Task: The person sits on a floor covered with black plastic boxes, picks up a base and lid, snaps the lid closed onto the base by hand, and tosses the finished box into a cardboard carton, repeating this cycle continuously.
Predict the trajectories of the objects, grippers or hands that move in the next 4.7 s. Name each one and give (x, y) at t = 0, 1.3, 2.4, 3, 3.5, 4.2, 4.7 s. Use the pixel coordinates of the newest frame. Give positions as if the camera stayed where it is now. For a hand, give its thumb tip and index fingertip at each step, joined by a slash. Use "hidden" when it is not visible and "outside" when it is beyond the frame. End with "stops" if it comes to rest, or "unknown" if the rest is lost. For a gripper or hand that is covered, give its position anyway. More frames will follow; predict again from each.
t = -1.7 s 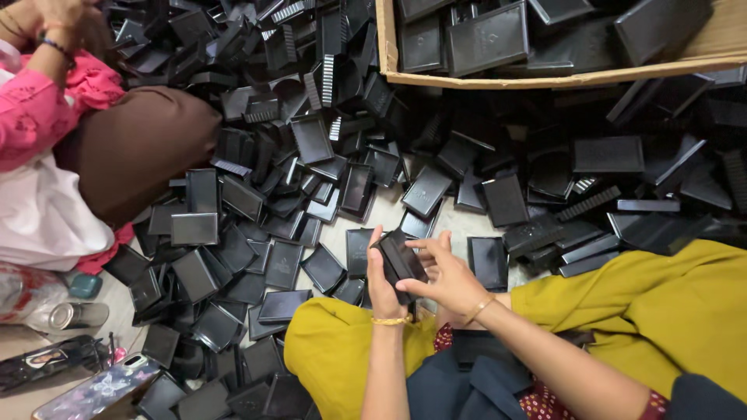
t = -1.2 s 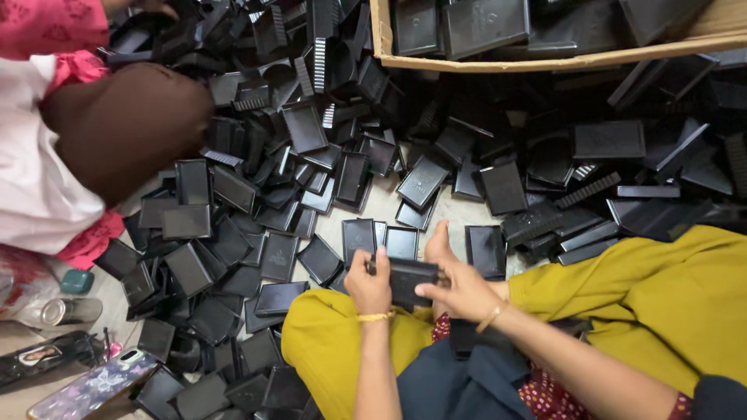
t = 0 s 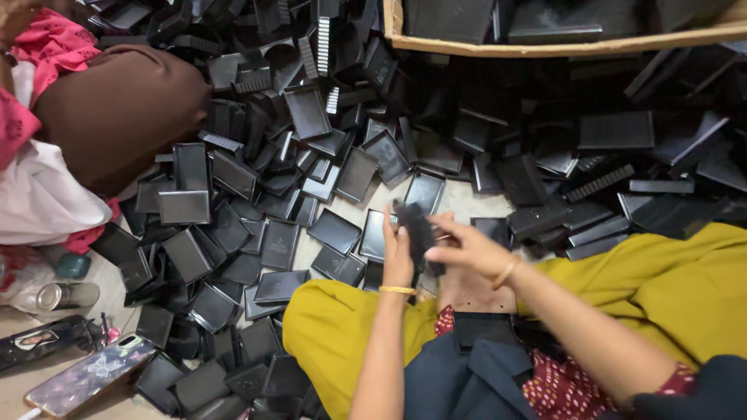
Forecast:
black plastic box base: hidden hidden (416, 246) (432, 251) (484, 120) hidden hidden
black plastic box lid: (423, 194) (423, 194) (423, 200) (440, 250) (483, 120) hidden hidden
black plastic box base: hidden hidden (374, 226) (374, 226) (384, 221) (388, 218) (391, 249)
black ribbed plastic box lid: hidden hidden hidden (447, 227) (447, 227) (455, 214) (489, 276)
left hand: (396, 224)/(384, 207) (372, 212)/(394, 226) (381, 227)/(390, 214) (408, 225)/(420, 212) (386, 210)/(380, 213) (377, 210)/(368, 198) (392, 265)/(372, 230)
right hand: (428, 257)/(420, 221) (436, 261)/(448, 247) (433, 202)/(427, 180) (445, 264)/(447, 222) (509, 152)/(494, 167) (464, 204)/(442, 180) (490, 314)/(479, 257)

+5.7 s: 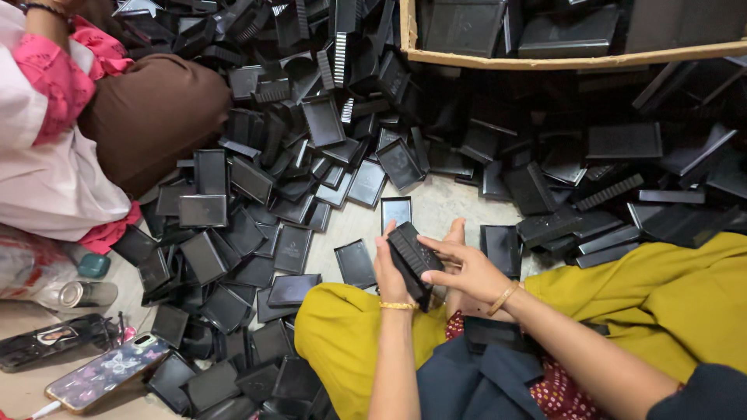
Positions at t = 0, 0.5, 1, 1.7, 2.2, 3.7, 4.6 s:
black plastic box base: (411, 264) (410, 266) (462, 97) hidden hidden hidden hidden
black ribbed plastic box lid: (418, 254) (416, 262) (462, 91) hidden hidden hidden hidden
black plastic box base: (356, 264) (356, 264) (350, 249) (375, 224) (380, 232) (392, 249) (448, 263)
black plastic box lid: hidden hidden hidden hidden hidden (476, 211) (456, 260)
left hand: (375, 241)/(394, 223) (378, 241)/(404, 227) (384, 238)/(376, 240) (357, 218)/(357, 198) (344, 216)/(369, 200) (355, 228)/(382, 209) (415, 230)/(443, 220)
right hand: (427, 284)/(419, 243) (430, 282)/(420, 250) (504, 132)/(482, 122) (473, 201)/(455, 153) (427, 146)/(438, 129) (465, 205)/(469, 195) (457, 308)/(450, 232)

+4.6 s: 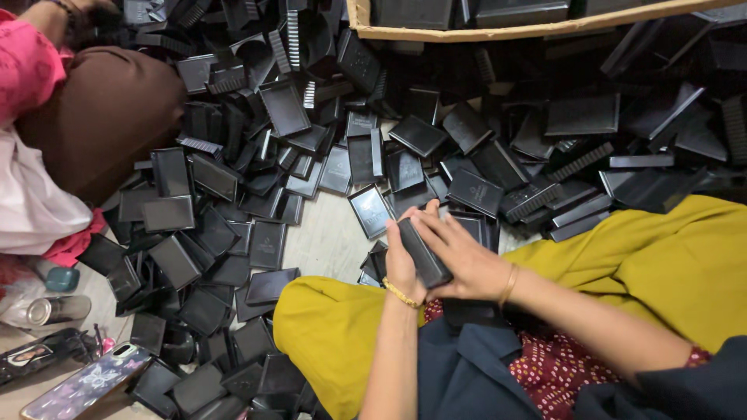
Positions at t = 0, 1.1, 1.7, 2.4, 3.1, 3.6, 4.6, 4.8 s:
black plastic box base: (371, 211) (341, 229) (385, 229) (381, 252) hidden hidden hidden hidden
black plastic box lid: (405, 170) (402, 168) (396, 223) (385, 249) hidden hidden hidden hidden
black plastic box: hidden hidden hidden hidden (393, 227) (393, 238) (424, 248) (408, 239)
left hand: (386, 221)/(415, 207) (330, 218)/(327, 208) (344, 218)/(368, 194) (329, 224)/(341, 236) (374, 220)/(371, 217) (353, 224)/(367, 202) (390, 211)/(404, 211) (371, 204)/(371, 226)
right hand: (431, 297)/(417, 222) (399, 194)/(392, 169) (406, 246)/(406, 212) (393, 241)/(407, 225) (408, 237)/(406, 211) (393, 259)/(400, 210) (419, 231)/(412, 243) (417, 250)/(418, 234)

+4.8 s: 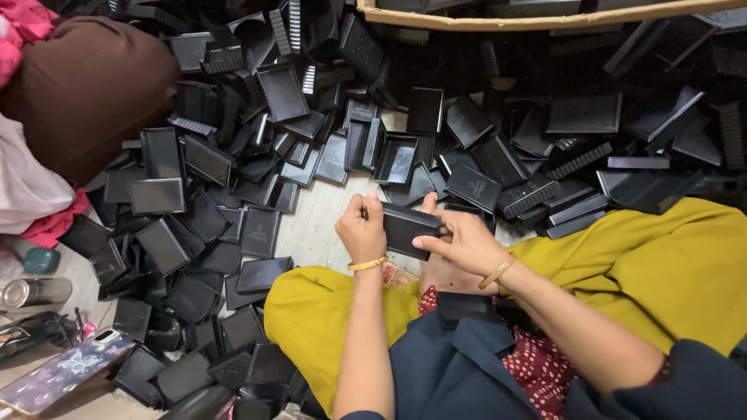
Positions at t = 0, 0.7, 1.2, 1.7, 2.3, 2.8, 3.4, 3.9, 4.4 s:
open cardboard carton: (531, 13) (531, 13) (531, 13) (531, 13) (531, 13) (531, 13) (531, 13) (531, 13) outside
black plastic box base: hidden (388, 207) (393, 205) (424, 204) (425, 210) (446, 217) (451, 227) (438, 239) hidden
black plastic box lid: hidden (465, 183) (466, 179) (452, 218) (472, 196) (457, 216) (457, 225) (442, 234) hidden
left hand: (372, 193)/(370, 216) (372, 199)/(363, 189) (373, 209)/(374, 203) (420, 211)/(416, 195) (410, 222)/(434, 205) (437, 224)/(434, 187) (443, 227)/(438, 193) (384, 202)/(402, 210) (403, 117)/(423, 110)
right hand: (419, 241)/(420, 225) (448, 206)/(458, 163) (466, 195)/(469, 167) (445, 246)/(442, 194) (459, 225)/(473, 162) (450, 227)/(467, 180) (456, 234)/(453, 195) (449, 254)/(450, 231) (491, 6)/outside

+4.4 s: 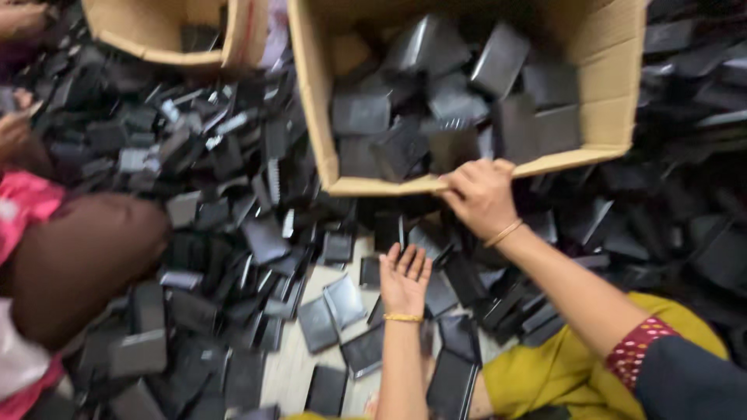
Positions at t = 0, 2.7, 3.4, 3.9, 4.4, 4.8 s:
open cardboard carton: (467, 87) (703, 28) (582, 46) (557, 52) (620, 55) outside
left hand: (379, 257)/(397, 246) outside (564, 100)/(539, 78) (522, 141)/(508, 107) (660, 175)/(621, 162) outside

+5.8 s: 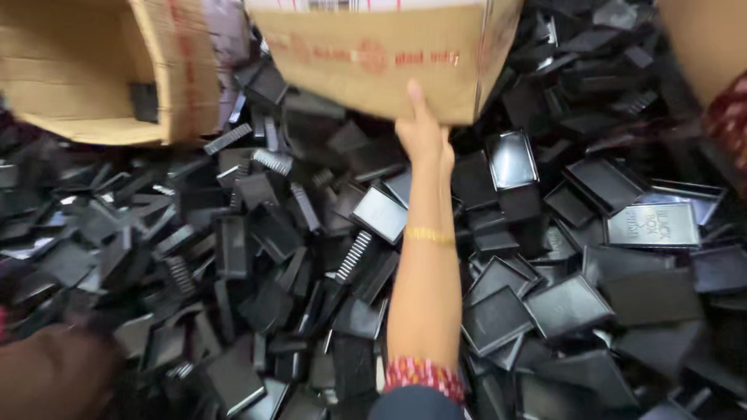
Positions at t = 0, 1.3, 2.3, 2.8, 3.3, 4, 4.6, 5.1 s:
open cardboard carton: (385, 52) (361, 249) (498, 248) outside stops
left hand: (410, 83)/(415, 81) (329, 266)/(325, 235) (371, 287)/(382, 271) (416, 371)/(413, 354) outside outside outside outside

